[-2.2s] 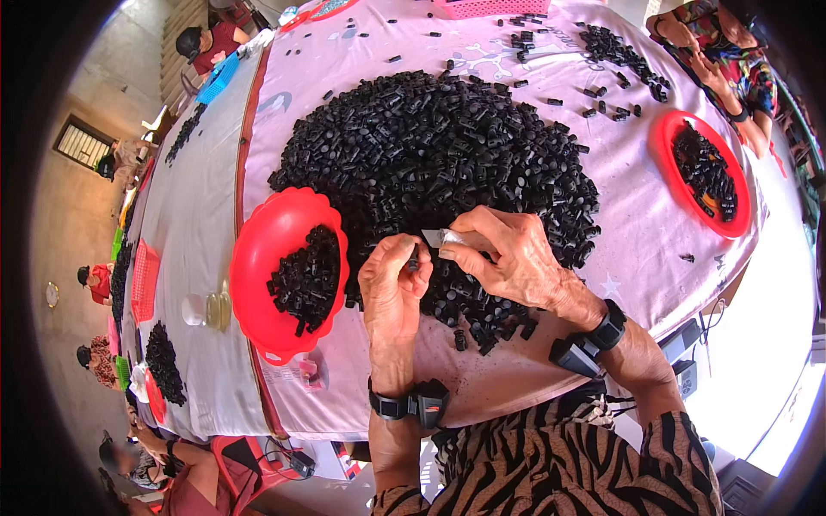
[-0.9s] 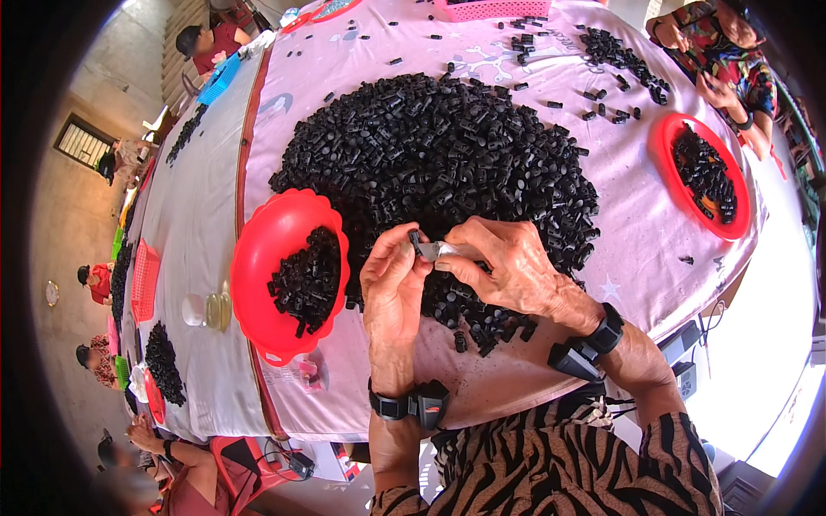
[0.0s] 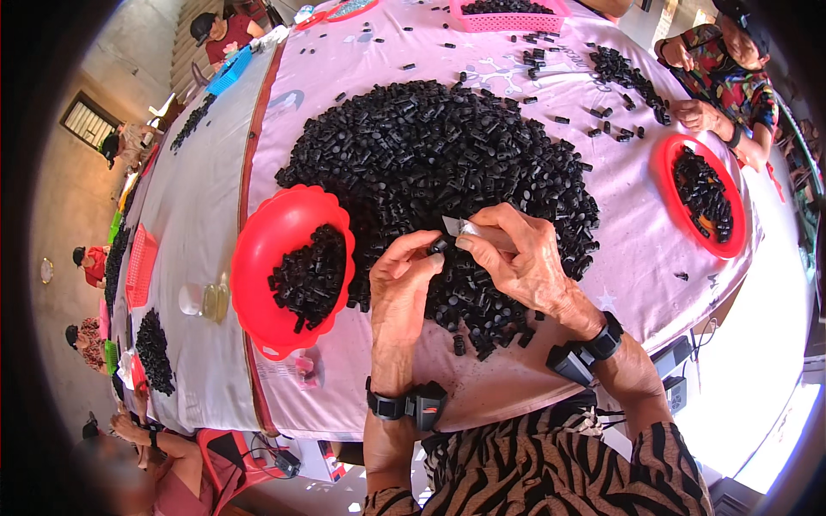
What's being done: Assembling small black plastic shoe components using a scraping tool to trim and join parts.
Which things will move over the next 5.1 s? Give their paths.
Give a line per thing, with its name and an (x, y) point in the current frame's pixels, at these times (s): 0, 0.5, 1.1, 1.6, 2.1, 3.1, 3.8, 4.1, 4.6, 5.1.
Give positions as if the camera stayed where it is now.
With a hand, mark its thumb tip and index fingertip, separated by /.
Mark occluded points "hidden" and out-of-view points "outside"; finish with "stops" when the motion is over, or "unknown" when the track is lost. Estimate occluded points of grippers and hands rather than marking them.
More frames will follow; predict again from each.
small black plastic piece: hidden hidden hidden hidden hidden (418, 260) (431, 247) (425, 242) (423, 241) (430, 242)
left hand: (438, 258)/(433, 231) (435, 255)/(429, 229) (435, 247)/(434, 228) (370, 249)/(354, 231) (405, 251)/(400, 230) (427, 263)/(425, 246) (429, 252)/(428, 239) (417, 245)/(422, 221) (418, 246)/(414, 231) (414, 246)/(422, 240)
right hand: (466, 242)/(480, 222) (462, 248)/(470, 235) (464, 254)/(464, 237) (471, 242)/(475, 221) (473, 236)/(480, 215) (473, 233)/(480, 210) (479, 229)/(481, 214) (476, 230)/(479, 212) (474, 235)/(475, 217) (468, 250)/(466, 228)

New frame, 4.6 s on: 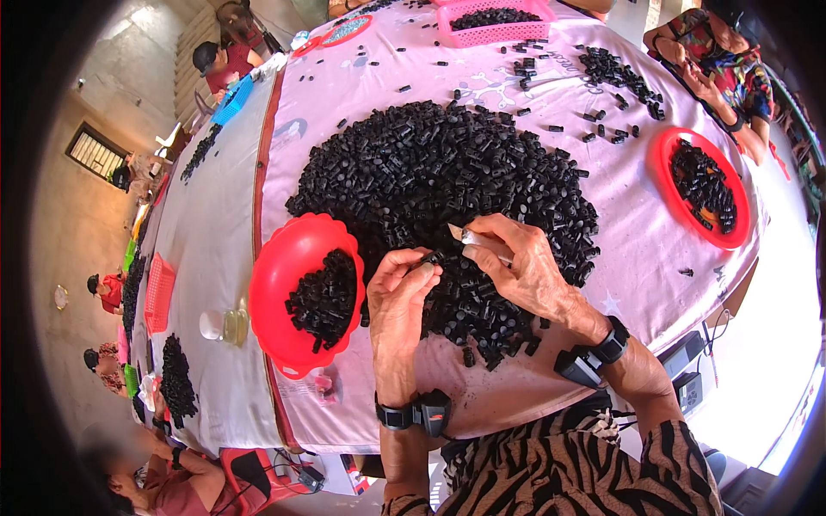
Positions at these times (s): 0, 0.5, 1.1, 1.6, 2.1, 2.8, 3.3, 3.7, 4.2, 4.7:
metal trimming knife: (478, 240) (470, 255) stops
right hand: (474, 252)/(475, 234) (470, 266)/(467, 246) (471, 269)/(467, 247) (469, 271)/(468, 249) stops

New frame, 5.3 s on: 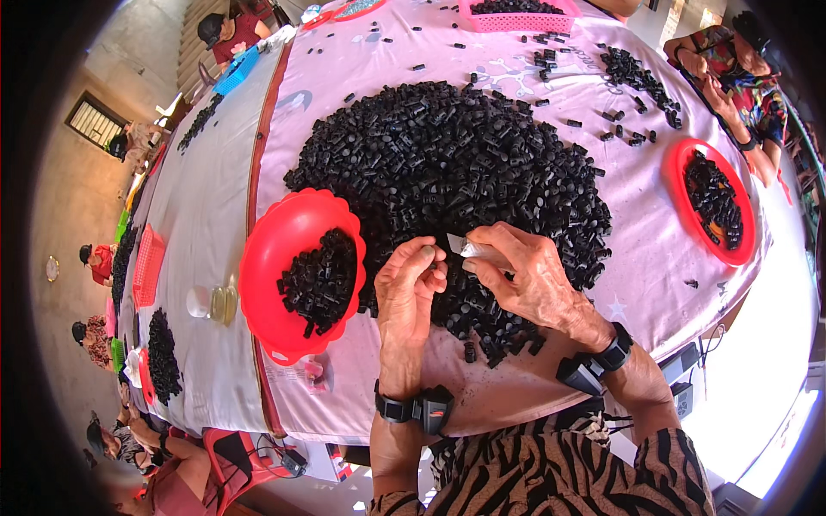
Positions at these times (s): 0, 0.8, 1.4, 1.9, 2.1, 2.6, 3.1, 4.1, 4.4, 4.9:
small black plastic piece: (432, 252) (432, 256) (443, 253) (452, 256) (453, 261) (461, 267) (465, 266) (439, 248) stops
left hand: (425, 253)/(429, 240) (414, 248)/(423, 241) (430, 253)/(434, 235) (434, 250)/(437, 234) (437, 253)/(441, 238) (452, 261)/(458, 243) (448, 263)/(458, 239) (423, 250)/(432, 233) stops

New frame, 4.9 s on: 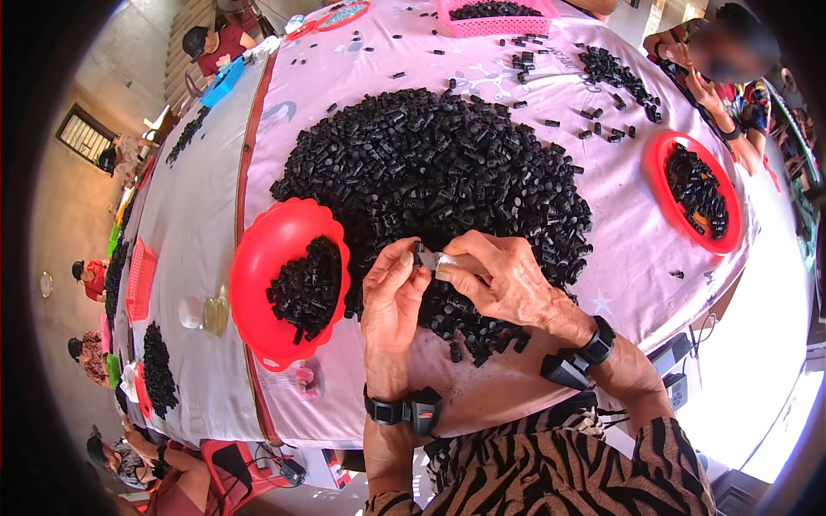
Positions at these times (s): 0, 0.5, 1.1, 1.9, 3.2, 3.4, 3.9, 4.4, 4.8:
metal trimming knife: (452, 262) (448, 265) (476, 223) (457, 252) (460, 245) stops
small black plastic piece: hidden hidden hidden hidden hidden hidden (402, 268) (406, 246) (408, 248)
left hand: (402, 255)/(411, 240) (401, 256)/(408, 240) (407, 259)/(414, 240) (399, 252)/(410, 243) (402, 263)/(401, 249) (419, 271)/(413, 254) (414, 267)/(411, 250) (407, 262)/(397, 240) (407, 262)/(400, 240)
right hand: (447, 272)/(457, 254) (447, 274)/(456, 262) (469, 233)/(478, 220) (451, 262)/(462, 244) (457, 255)/(467, 234) (456, 256)/(468, 235) stops

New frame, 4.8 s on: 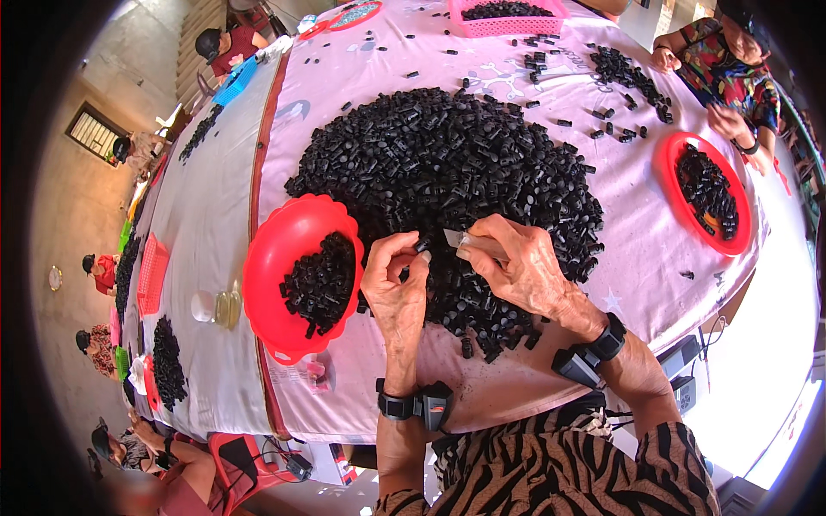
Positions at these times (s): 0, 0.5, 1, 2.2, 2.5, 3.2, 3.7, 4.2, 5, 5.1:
metal trimming knife: (475, 243) (476, 242) (474, 243) (468, 252) (465, 255) (462, 260) (494, 216) (461, 261) (487, 228) (485, 226)
left hand: (422, 258)/(415, 235) (426, 252)/(420, 233) (421, 249)/(421, 235) (401, 245)/(407, 232) (406, 246)/(413, 232) (417, 248)/(427, 234) stops
right hand: (470, 252)/(479, 237) (472, 252)/(480, 238) (470, 252)/(479, 238) (463, 262)/(476, 248) (463, 264)/(474, 250) (458, 269)/(468, 253) (484, 229)/(494, 220) (462, 270)/(470, 258) (479, 234)/(491, 220) (479, 235)/(490, 220)

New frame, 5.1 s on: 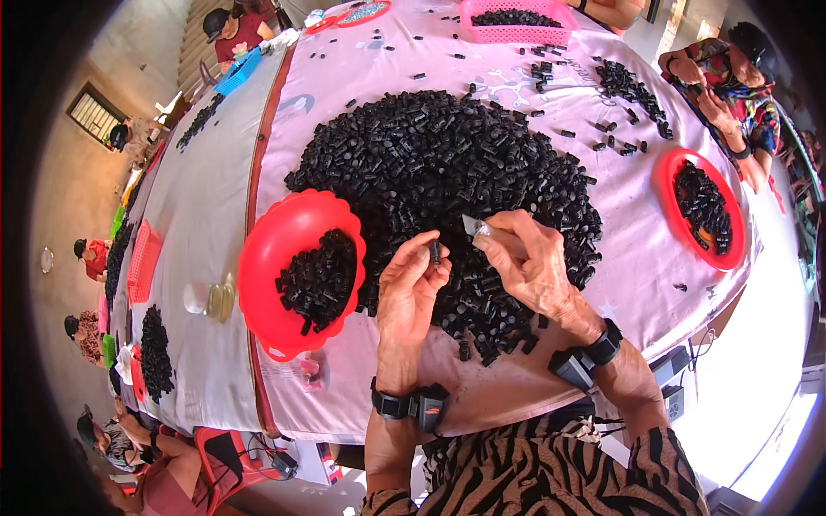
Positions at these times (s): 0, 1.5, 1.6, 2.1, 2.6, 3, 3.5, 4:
metal trimming knife: (490, 231) (466, 267) (466, 267) (466, 268) (465, 267) (465, 266) (483, 240) (474, 250)
right hand: (484, 239)/(496, 225) (463, 278)/(472, 260) (462, 278)/(471, 259) (461, 279)/(471, 259) (460, 278)/(472, 261) (460, 276)/(469, 258) (476, 247)/(488, 228) (470, 260)/(482, 247)

